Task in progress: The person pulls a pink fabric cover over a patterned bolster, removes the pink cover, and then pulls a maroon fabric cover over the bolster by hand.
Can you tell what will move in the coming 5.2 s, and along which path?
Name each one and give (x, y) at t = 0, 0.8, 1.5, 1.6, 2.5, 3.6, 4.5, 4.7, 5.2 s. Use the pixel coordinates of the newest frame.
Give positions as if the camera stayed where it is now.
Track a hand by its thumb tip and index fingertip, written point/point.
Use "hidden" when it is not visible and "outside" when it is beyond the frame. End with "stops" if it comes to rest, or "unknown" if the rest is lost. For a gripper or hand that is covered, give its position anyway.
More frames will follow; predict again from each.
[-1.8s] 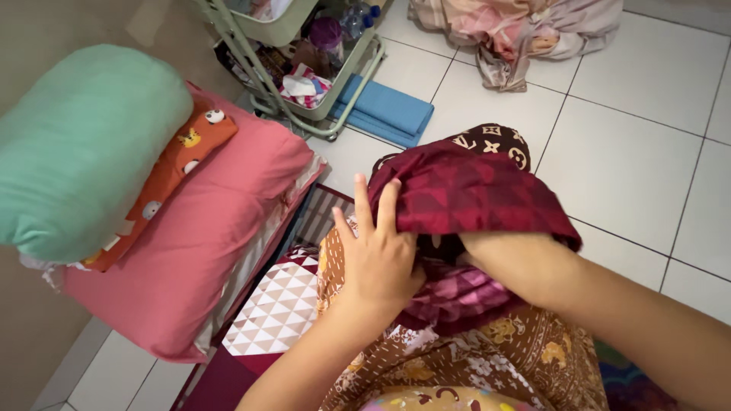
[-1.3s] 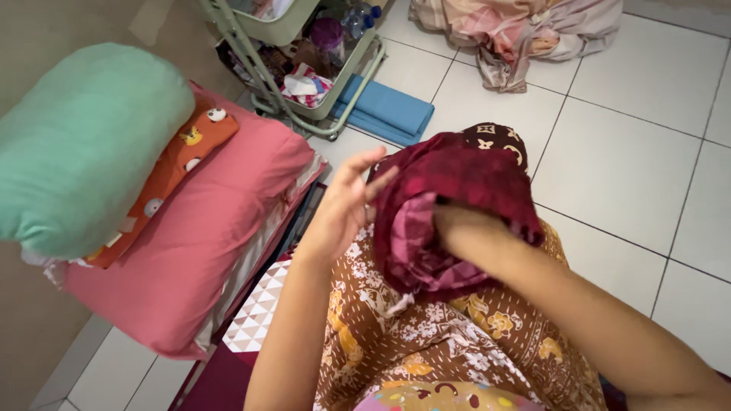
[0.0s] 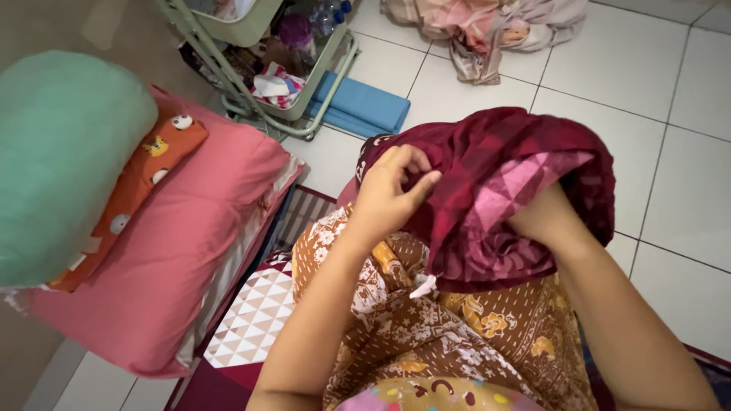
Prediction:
maroon triangle-patterned fabric cover: (497, 183) (537, 176) (525, 139) (516, 136) (519, 103) (540, 141) (419, 196) (413, 201) (402, 204)
brown monogram-patterned bolster: (468, 183) (502, 176) (485, 144) (488, 135) (513, 145) (502, 151) (441, 169) (436, 173) (425, 175)
left hand: (437, 173)/(421, 167) (415, 150)/(400, 151) (412, 187)/(407, 180) (400, 176)/(395, 171) (445, 180)/(441, 175) (443, 162)/(456, 143) (416, 228)/(406, 238) (421, 235)/(409, 239) (426, 240)/(424, 236)
right hand: (488, 195)/(490, 194) (547, 180)/(543, 177) (541, 117)/(533, 102) (539, 140)/(531, 133) (554, 122)/(533, 120) (525, 182)/(505, 166) (492, 165)/(483, 154) (451, 143)/(438, 145) (410, 137)/(428, 139)

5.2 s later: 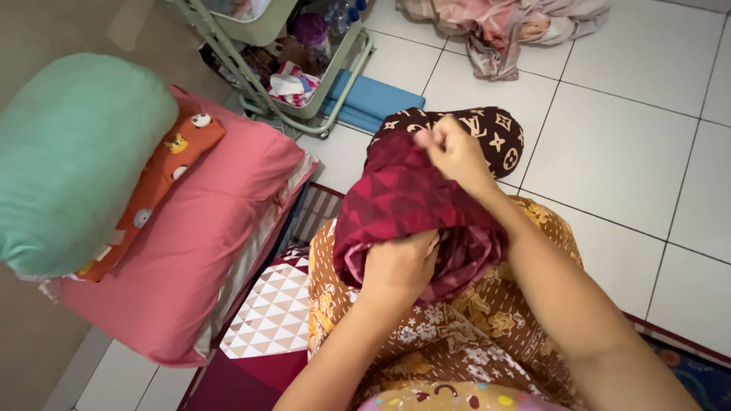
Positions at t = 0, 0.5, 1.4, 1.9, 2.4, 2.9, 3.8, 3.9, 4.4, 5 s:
maroon triangle-patterned fabric cover: (411, 205) (422, 197) (407, 181) (405, 187) (428, 193) (416, 181) (408, 165) (405, 175) (386, 174) (392, 182)
brown monogram-patterned bolster: (434, 177) (441, 185) (419, 170) (421, 171) (444, 206) (412, 209) (417, 187) (416, 176) (409, 180) (411, 188)
left hand: (436, 242)/(433, 238) (435, 280)/(427, 279) (407, 237)/(408, 232) (400, 243)/(390, 233) (454, 268)/(424, 289) (366, 254)/(358, 267) (432, 231)/(407, 222) (411, 229)/(399, 216) (381, 223)/(387, 201) (414, 233)/(402, 225)
right hand: (420, 138)/(439, 141) (429, 124)/(453, 130) (459, 234)/(457, 226) (468, 210)/(463, 210) (466, 116)/(482, 135) (463, 157)/(479, 147) (478, 198)/(484, 205) (445, 257)/(453, 254) (437, 198)/(441, 183) (457, 176)/(449, 192)

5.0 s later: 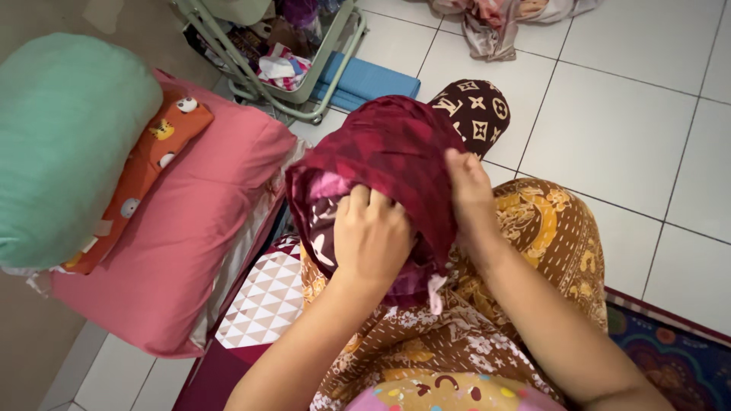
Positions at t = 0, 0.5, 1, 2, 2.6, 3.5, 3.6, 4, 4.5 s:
maroon triangle-patterned fabric cover: (386, 166) (399, 177) (410, 176) (406, 167) (394, 114) (411, 122) (413, 129) (404, 151) (389, 198)
brown monogram-patterned bolster: (405, 171) (419, 177) (431, 187) (435, 199) (407, 158) (405, 143) (401, 146) (404, 140) (422, 180)
left hand: (409, 217)/(397, 210) (431, 261)/(410, 275) (453, 275)/(446, 243) (425, 283)/(429, 275) (391, 188)/(363, 181) (413, 212)/(399, 175) (406, 190)/(394, 175) (380, 155)/(382, 143) (347, 201)/(343, 189)
right hand: (454, 158)/(446, 175) (441, 119)/(457, 134) (416, 150)/(408, 141) (428, 107)/(432, 103) (451, 186)/(450, 188) (451, 212)/(444, 187) (440, 210)/(440, 174) (449, 179)/(460, 159) (469, 167)/(475, 170)

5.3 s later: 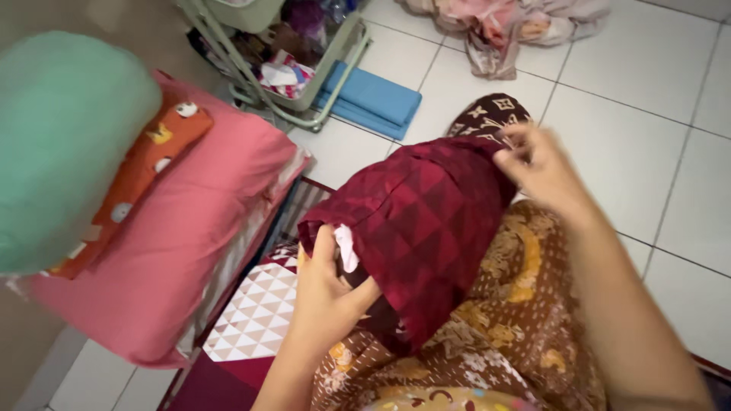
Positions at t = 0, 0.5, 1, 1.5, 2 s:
maroon triangle-patterned fabric cover: (417, 223) (423, 206) (445, 181) (435, 154) (430, 171)
brown monogram-patterned bolster: (434, 200) (435, 195) (442, 210) (445, 193) (449, 192)
left hand: (378, 271)/(356, 238) (427, 270)/(412, 255) (449, 299)/(431, 294) (440, 275)/(434, 221) (482, 223)/(451, 196)
right hand: (501, 157)/(505, 135) (483, 152)/(485, 161) (511, 118)/(518, 115) (455, 177)/(462, 163) (481, 176)/(479, 187)

